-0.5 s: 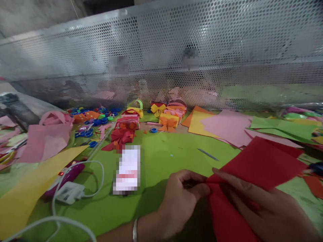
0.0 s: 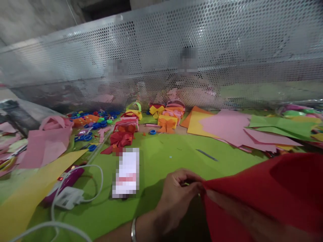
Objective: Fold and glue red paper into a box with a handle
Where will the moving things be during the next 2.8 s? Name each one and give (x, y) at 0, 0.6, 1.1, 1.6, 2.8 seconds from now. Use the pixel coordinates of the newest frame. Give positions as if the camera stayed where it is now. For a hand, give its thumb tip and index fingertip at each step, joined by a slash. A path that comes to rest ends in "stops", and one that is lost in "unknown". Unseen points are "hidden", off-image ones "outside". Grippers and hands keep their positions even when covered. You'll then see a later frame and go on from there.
red paper sheet: (257, 198) (232, 191) (230, 196) (216, 194) (214, 204)
left hand: (209, 186)/(204, 184) (193, 168)/(184, 166) (196, 176)/(194, 171) (187, 180)/(194, 176) (201, 185)/(202, 183)

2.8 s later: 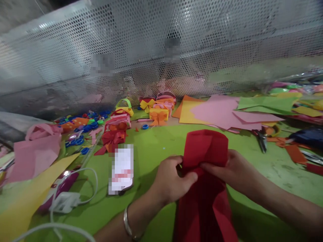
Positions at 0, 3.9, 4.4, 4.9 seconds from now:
red paper sheet: (204, 187) (210, 180) (208, 181) (209, 184)
blue hot glue gun: (310, 138) (232, 143) (227, 136) hidden
left hand: (192, 171)/(194, 170) (230, 219)/(232, 209) (230, 222)/(232, 208) (229, 222)/(231, 209)
right hand: (199, 165)/(198, 165) (229, 151)/(239, 159) (228, 144)/(247, 155) unknown

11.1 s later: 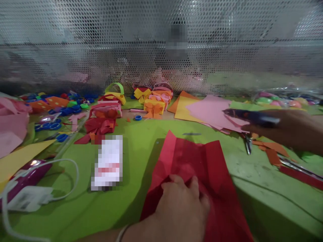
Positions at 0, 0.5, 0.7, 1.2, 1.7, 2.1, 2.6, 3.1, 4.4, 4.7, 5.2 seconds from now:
red paper sheet: (194, 182) (205, 196) (206, 197) (207, 202) (209, 209) (211, 197) (203, 192) (207, 191) (197, 200) (202, 196) (195, 180)
left hand: (194, 233)/(203, 195) (172, 155)/(162, 174) (176, 165)/(169, 179) (194, 189)/(181, 182) (181, 172)/(179, 180) (186, 173)/(183, 170) (183, 179)/(177, 166) (181, 168)/(176, 163) (183, 155)/(178, 148) (177, 149)/(177, 140) (187, 160)/(181, 146)

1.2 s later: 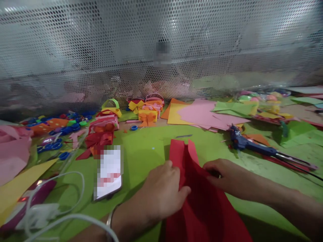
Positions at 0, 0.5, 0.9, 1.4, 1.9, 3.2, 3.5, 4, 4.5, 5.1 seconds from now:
red paper sheet: (199, 195) (203, 202) (204, 191) (197, 188) (202, 187) (194, 197) (195, 191) (188, 177) (189, 180) (195, 184)
left hand: (188, 185)/(178, 182) (176, 172)/(176, 180) (182, 173)/(179, 171) (180, 179)/(173, 167) (178, 170)/(172, 165) (178, 157)/(174, 152) (171, 152)/(171, 144) (180, 160)/(174, 149) (174, 162)/(178, 157) (180, 165)/(184, 163)
right hand: (208, 179)/(214, 183) (196, 171)/(200, 172) (189, 173)/(190, 169) (192, 168)/(189, 166) unknown

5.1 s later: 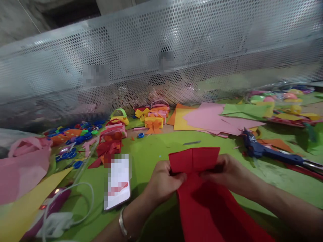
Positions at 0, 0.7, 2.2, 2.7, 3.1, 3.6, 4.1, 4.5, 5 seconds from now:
red paper sheet: (207, 198) (211, 211) (213, 213) (205, 215) (206, 217) (208, 214) (220, 227) (214, 222) (215, 216)
left hand: (190, 176)/(193, 173) (189, 189)/(200, 188) (190, 209)/(193, 166) (182, 179)/(185, 183) (180, 177)/(185, 183) (180, 179)/(184, 186) (182, 193)/(191, 187) (182, 157)/(190, 170) (179, 158)/(192, 173)
right hand: (199, 177)/(197, 179) (215, 186)/(204, 189) (212, 183)/(211, 189) (209, 187)/(210, 192) (203, 186)/(206, 193) (205, 187)/(203, 194) (201, 183)/(207, 196) (192, 177)/(202, 187) (194, 166)/(197, 171)

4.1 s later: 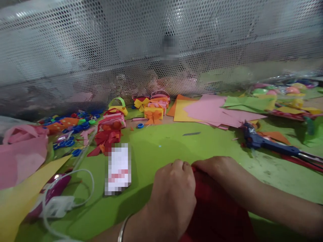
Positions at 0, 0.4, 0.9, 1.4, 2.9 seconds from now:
red paper sheet: (215, 208) (210, 205) (211, 199) (195, 201) (189, 153)
left hand: (180, 179)/(188, 174) (182, 146)/(188, 158) (178, 147)/(191, 161) unknown
right hand: (198, 171)/(203, 182) (191, 164)/(199, 174) (193, 154)/(196, 160) (198, 163)/(196, 162) (209, 166)/(207, 174)

